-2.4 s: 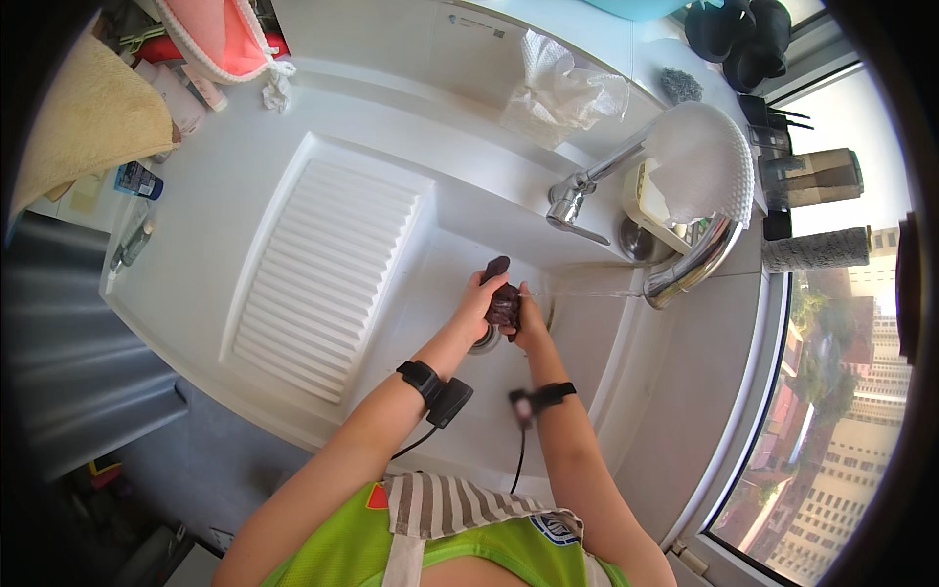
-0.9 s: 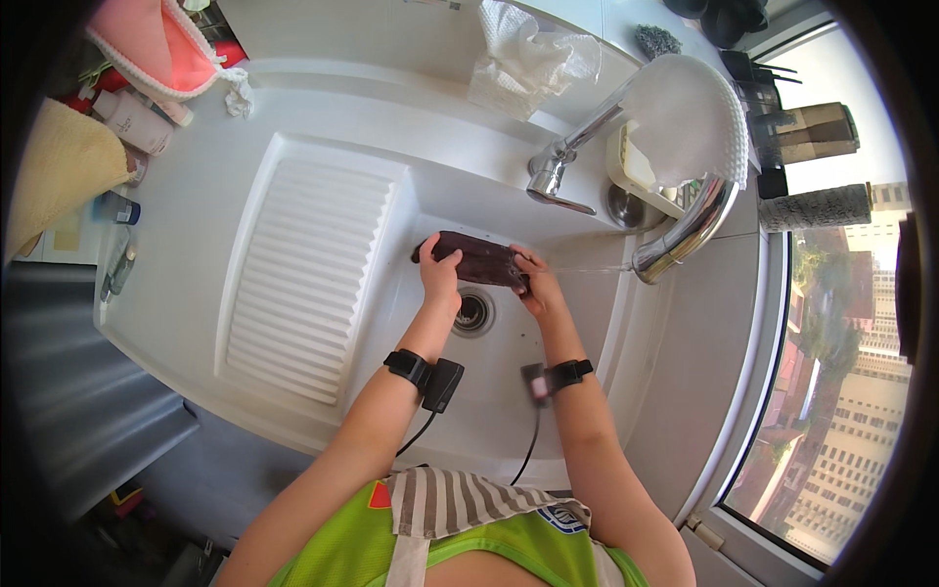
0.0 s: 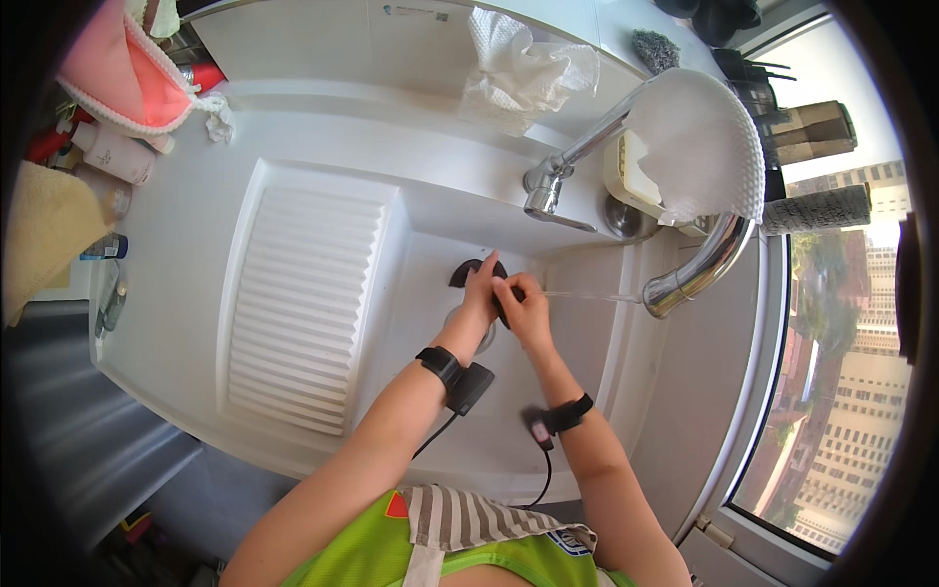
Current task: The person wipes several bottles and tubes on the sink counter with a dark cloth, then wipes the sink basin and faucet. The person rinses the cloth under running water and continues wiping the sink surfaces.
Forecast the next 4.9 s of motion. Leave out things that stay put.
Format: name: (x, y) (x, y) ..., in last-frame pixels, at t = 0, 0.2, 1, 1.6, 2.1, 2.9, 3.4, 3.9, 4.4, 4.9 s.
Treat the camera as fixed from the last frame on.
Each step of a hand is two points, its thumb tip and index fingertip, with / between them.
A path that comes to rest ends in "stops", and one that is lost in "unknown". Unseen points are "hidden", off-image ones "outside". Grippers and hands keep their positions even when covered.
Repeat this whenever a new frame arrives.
dark brown cloth: (491, 282) (508, 282) (498, 263) (500, 274) (501, 305) (514, 295) (503, 276) (502, 292) (489, 285) (517, 290)
left hand: (490, 251)/(494, 261) (501, 263)/(508, 272) (489, 248)/(499, 260) (493, 267)/(498, 273) (493, 275)/(500, 280) (494, 269)/(482, 244) (497, 228)/(485, 214) (494, 265)/(509, 276) (466, 270)/(466, 271) (497, 264)/(511, 267)
right hand: (503, 278)/(508, 288) (519, 257)/(512, 274) (488, 286)/(492, 288) (496, 284)/(502, 296) (504, 268)/(503, 290) (543, 302)/(524, 267) (531, 270)/(526, 249) (497, 295)/(504, 284) (516, 271)/(516, 263) (508, 277)/(517, 279)

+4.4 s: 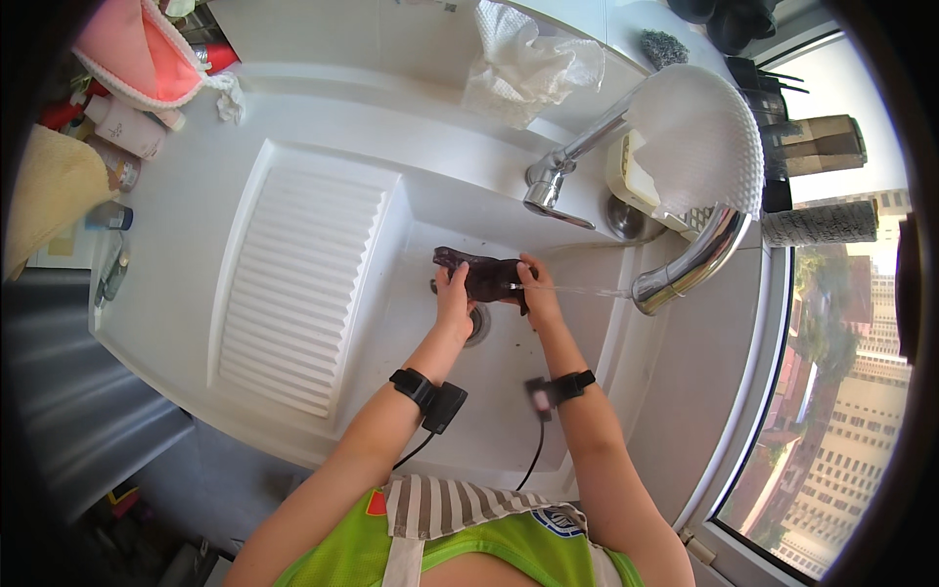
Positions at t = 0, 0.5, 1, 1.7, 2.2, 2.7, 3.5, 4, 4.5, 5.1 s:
dark brown cloth: (487, 279) (515, 285) (508, 302) (519, 288) (510, 291) (493, 289) (517, 290) (499, 290) (533, 279) (516, 293)
left hand: (465, 261)/(465, 264) (496, 258)/(510, 262) (501, 265)/(506, 275) (483, 260)/(489, 261) (498, 258)/(509, 273) (460, 260)/(465, 263) (509, 255)/(517, 265) (493, 239)/(496, 247) (494, 260)/(513, 267) (505, 258)/(516, 268)
right hand: (515, 267)/(515, 259) (506, 271)/(515, 275) (517, 256)/(520, 271) (525, 292)/(528, 264) (504, 270)/(518, 281) (525, 272)/(514, 271) (515, 265)/(524, 275) (518, 289)/(519, 287) (553, 288)/(541, 254) (519, 258)/(522, 272)

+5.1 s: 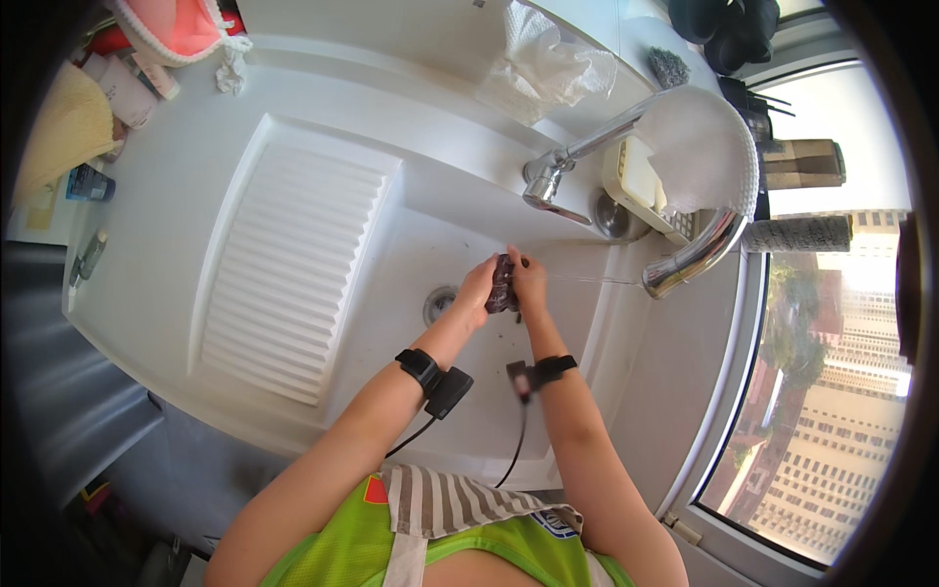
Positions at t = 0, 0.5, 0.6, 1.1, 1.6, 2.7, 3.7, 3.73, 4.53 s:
dark brown cloth: (502, 285) (501, 266) (500, 277) (498, 280) (500, 297) (497, 275) (473, 268) (472, 264) (481, 265)
left hand: (494, 250)/(503, 260) (474, 240)/(482, 241) (482, 243)/(498, 248) (491, 253)/(491, 256) (484, 251)/(499, 266) (492, 248)/(492, 254) (464, 237)/(462, 242) (466, 234)/(461, 238) (478, 247)/(491, 261)
right hand: (506, 251)/(507, 265) (516, 278)/(515, 251) (505, 282)/(504, 253) (511, 254)/(515, 262) (488, 295)/(494, 274) (524, 250)/(515, 256) (485, 257)/(477, 261) (486, 260)/(478, 262) (480, 273)/(483, 273)

